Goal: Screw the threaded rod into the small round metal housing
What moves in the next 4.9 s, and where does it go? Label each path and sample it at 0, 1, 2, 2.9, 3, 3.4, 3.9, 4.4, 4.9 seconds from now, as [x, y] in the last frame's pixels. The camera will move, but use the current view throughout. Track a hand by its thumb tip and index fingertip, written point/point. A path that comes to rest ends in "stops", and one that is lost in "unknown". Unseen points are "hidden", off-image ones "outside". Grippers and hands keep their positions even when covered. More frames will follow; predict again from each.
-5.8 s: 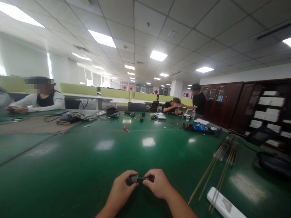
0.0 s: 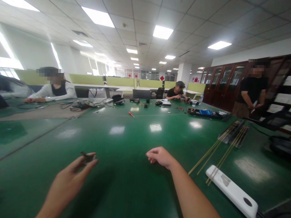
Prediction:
round metal housing with threaded rod: [87, 158] [139, 157] stops
left hand: [103, 157]/[103, 152] [139, 161]/[139, 155] [141, 163]/[141, 157] [140, 162]/[141, 157] [140, 162]/[141, 157] [139, 162]/[141, 156] stops
right hand: [146, 155]/[147, 157] [144, 163]/[142, 155] [143, 162]/[142, 161] [143, 162]/[142, 162] [143, 162]/[142, 162] [144, 162]/[143, 162] [144, 162]/[143, 161] stops

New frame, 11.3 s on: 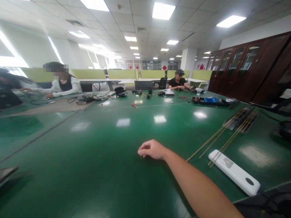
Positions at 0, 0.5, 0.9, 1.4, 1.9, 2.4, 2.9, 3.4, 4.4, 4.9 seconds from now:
right hand: [138, 154]/[139, 154] [138, 155]/[138, 154] [141, 151]/[141, 151] [151, 149]/[150, 138] [147, 149]/[146, 145] [147, 148]/[146, 147] [148, 148]/[147, 147] [148, 149]/[148, 148] [149, 148]/[149, 147] [149, 147]/[149, 146]

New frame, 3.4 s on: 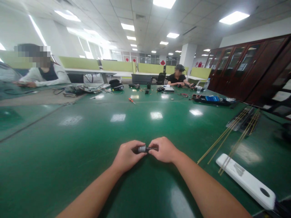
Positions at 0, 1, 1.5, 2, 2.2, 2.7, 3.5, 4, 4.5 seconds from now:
round metal housing with threaded rod: [143, 149] [143, 147] [142, 147] [142, 146] [142, 146] [142, 146] [140, 145] stops
left hand: [145, 153]/[145, 146] [144, 150]/[144, 145] [143, 150]/[143, 144] [142, 149]/[142, 143] [142, 149]/[142, 143] [142, 148]/[142, 143] [142, 148]/[141, 142] stops

